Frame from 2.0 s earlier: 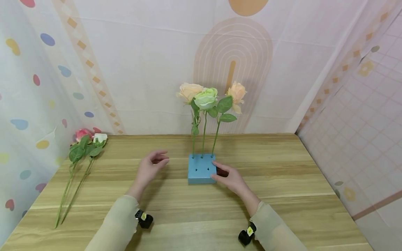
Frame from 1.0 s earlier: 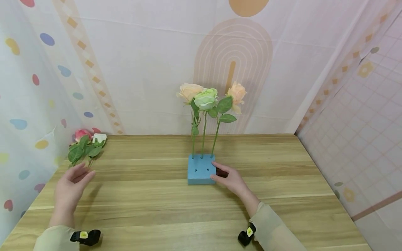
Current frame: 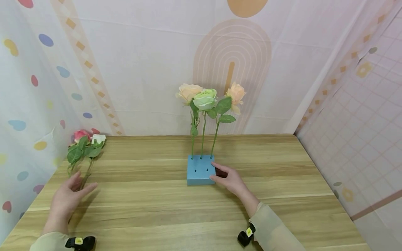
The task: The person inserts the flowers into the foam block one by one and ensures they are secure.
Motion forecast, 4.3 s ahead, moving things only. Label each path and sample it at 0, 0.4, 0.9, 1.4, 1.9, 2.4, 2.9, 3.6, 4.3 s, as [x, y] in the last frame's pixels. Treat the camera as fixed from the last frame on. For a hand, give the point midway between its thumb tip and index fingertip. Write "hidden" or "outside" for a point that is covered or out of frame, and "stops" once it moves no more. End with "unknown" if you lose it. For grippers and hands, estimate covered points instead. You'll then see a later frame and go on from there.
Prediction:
white rose: [90, 165] [92, 166] [95, 166] [96, 166] [99, 166] [116, 154] [136, 135] [150, 122] [190, 123]
left hand: [80, 175] [82, 179] [85, 184] [86, 187] [90, 187] [110, 181] [132, 172] [155, 162] [184, 161]

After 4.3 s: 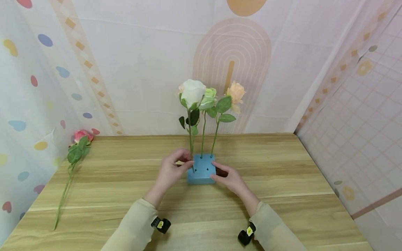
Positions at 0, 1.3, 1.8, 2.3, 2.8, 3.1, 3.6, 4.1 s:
white rose: [190, 123] [215, 132] [218, 134] stops
left hand: [184, 160] [200, 161] [201, 163] [197, 165] [185, 168] [170, 169] [135, 169] [98, 172]

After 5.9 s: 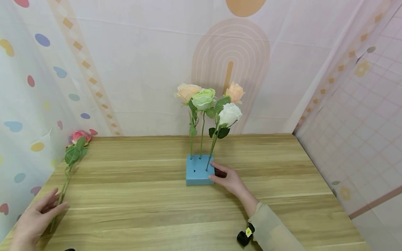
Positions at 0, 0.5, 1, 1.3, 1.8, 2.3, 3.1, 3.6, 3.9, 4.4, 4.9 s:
pink rose: [70, 171] [73, 170] [81, 169] [86, 168] [113, 160] [135, 145] [161, 129] [176, 118] [185, 114] [192, 118] [193, 123]

